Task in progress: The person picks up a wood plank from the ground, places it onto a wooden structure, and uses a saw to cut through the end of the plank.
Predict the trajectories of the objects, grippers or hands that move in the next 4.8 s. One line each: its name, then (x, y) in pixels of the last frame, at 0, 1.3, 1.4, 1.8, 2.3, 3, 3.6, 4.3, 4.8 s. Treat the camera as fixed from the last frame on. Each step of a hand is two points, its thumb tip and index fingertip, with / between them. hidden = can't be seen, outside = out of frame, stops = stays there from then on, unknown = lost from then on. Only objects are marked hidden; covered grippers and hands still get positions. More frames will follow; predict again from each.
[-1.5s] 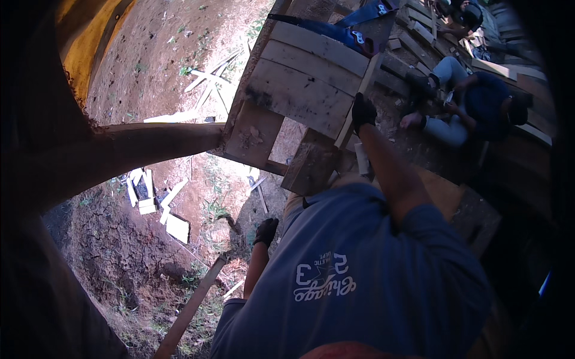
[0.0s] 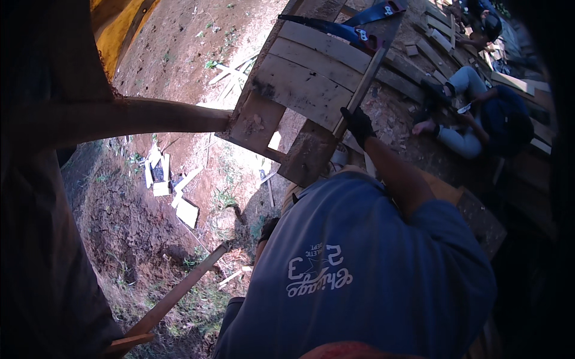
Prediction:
narrow wooden plank: hidden hidden hidden hidden hidden hidden (424, 289) (426, 279) (420, 252)
left hand: (280, 221)/(279, 223) (288, 220)/(287, 220) (287, 219)/(286, 219) (287, 215)/(286, 216) (287, 215)/(285, 215) (279, 217)/(278, 218) (264, 194)/(260, 196) (272, 177)/(261, 178) (292, 189)/(290, 179)
right hand: (343, 110)/(353, 105) (343, 116)/(353, 124) (341, 116)/(352, 124) (340, 126)/(348, 123) (339, 123)/(345, 126) (335, 125)/(343, 127) (365, 161)/(376, 150) (402, 298)/(426, 304) (402, 279)/(435, 264)

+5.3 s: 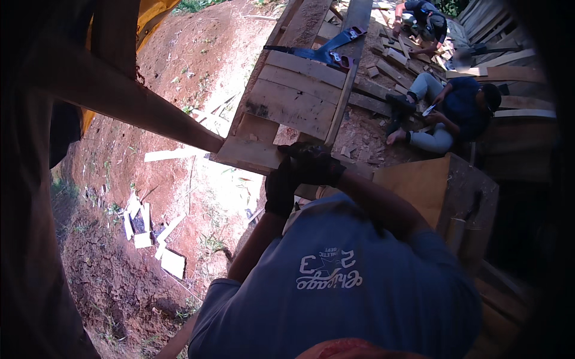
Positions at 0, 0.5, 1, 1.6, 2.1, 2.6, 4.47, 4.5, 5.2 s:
narrow wooden plank: (279, 161) (270, 172) (265, 153) (271, 141) (273, 139) (270, 144) (275, 134) stops
left hand: (301, 171)/(293, 160) (267, 168)/(271, 168) (264, 145)/(267, 148) (272, 132)/(274, 137) (278, 131)/(279, 136) (277, 140)/(276, 142) (284, 127)/(284, 133) stops
right hand: (291, 172)/(285, 150) (341, 134)/(343, 125) (325, 127)/(333, 125) (327, 130)/(334, 127) (328, 131)/(334, 128) (326, 128)/(332, 125) (325, 135)/(331, 136) stops

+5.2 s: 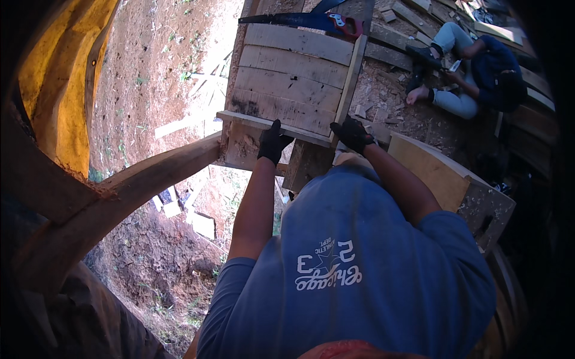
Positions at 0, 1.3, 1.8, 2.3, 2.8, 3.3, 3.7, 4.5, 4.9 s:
left hand: (282, 121)/(285, 123) (281, 121)/(283, 123) (291, 125)/(292, 125) (287, 122)/(290, 121) (297, 127)/(295, 121) (290, 125)/(295, 120) (290, 145)/(296, 134) (308, 160)/(310, 155) (305, 164)/(309, 157)
right hand: (331, 127)/(343, 121) (330, 128)/(345, 123) (330, 135)/(338, 130) (331, 135)/(336, 129) (331, 140)/(336, 131) (326, 157)/(330, 147) (433, 217)/(449, 210) (427, 268)/(448, 268) (432, 274)/(459, 273)

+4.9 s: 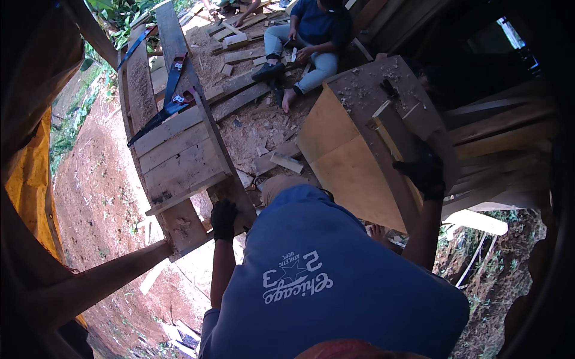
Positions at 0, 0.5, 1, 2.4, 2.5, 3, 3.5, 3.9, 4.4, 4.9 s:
rough-edged wooden plank: (403, 153) (325, 92) (217, 145) (211, 230) (213, 231) (216, 230) (210, 226) (206, 224) (203, 222) (208, 230)
left hand: (233, 209)/(233, 203) (233, 186)/(227, 172) (219, 183)/(225, 168) (217, 228)/(197, 237) (218, 233)/(198, 239) (216, 237)/(201, 237) (205, 239)/(198, 234) (202, 238)/(193, 233) (199, 234)/(187, 233) (187, 234)/(183, 237)
right hand: (397, 165)/(415, 135) (334, 95)/(307, 76) (200, 112)/(180, 131) (215, 226)/(198, 222) (215, 226)/(198, 223) (207, 231)/(191, 225) (204, 230)/(190, 221) (199, 226)/(188, 216) (199, 216)/(187, 214) (221, 231)/(209, 223)

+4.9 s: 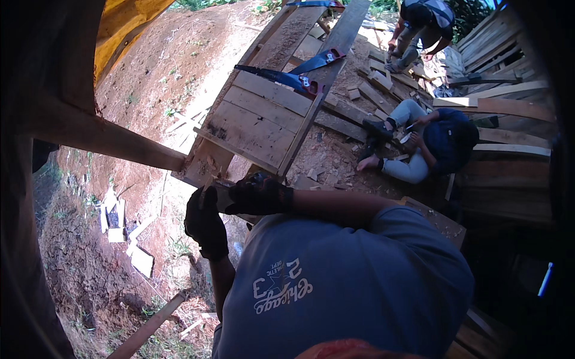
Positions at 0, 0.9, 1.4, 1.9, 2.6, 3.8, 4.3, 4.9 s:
rough-edged wooden plank: (225, 197) (234, 203) (235, 198) (222, 193) (250, 178) (250, 190) (246, 197) (215, 210)
left hand: (212, 190)/(206, 187) (213, 198)/(210, 192) (225, 189)/(220, 184) (215, 191)/(214, 185) (236, 174)/(230, 172) (217, 188)/(215, 180) (223, 184)/(222, 176) (203, 217)/(202, 193)
right hand: (234, 213)/(232, 196) (229, 198)/(223, 193) (245, 196)/(239, 190) (235, 182)/(248, 187) (261, 185)/(265, 180) (287, 177)/(287, 175) (321, 215)/(328, 212) (307, 224)/(316, 219)

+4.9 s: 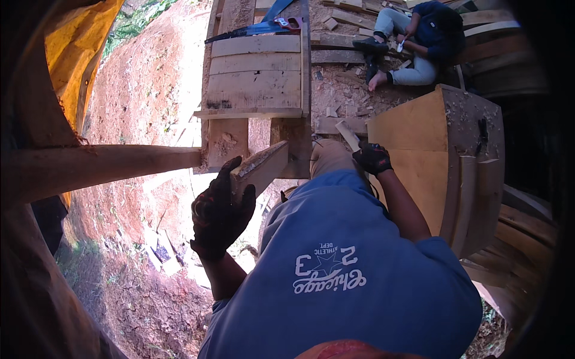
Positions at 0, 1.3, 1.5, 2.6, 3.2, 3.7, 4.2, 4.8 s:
rough-edged wooden plank: (259, 171) (253, 148) (255, 151) (260, 168) (257, 169) (250, 165) stops
red-handled hand saw: (254, 30) (254, 30) (258, 32) (243, 14) (180, 153) (174, 173) (168, 157) (188, 159)
left hand: (249, 185)/(236, 159) (232, 170)/(212, 166) (236, 173)/(212, 177) (275, 175)/(241, 151) (275, 173)/(232, 151) (268, 167)/(228, 151) (264, 172)/(244, 156) (270, 190)/(256, 178)
right hand: (355, 155)/(361, 146) (294, 21)/(303, 18) (294, 28)/(302, 21) (293, 4)/(282, 2) (308, 173)/(298, 139) (280, 183)/(266, 163) (289, 196)/(266, 173) (287, 211)/(264, 195)

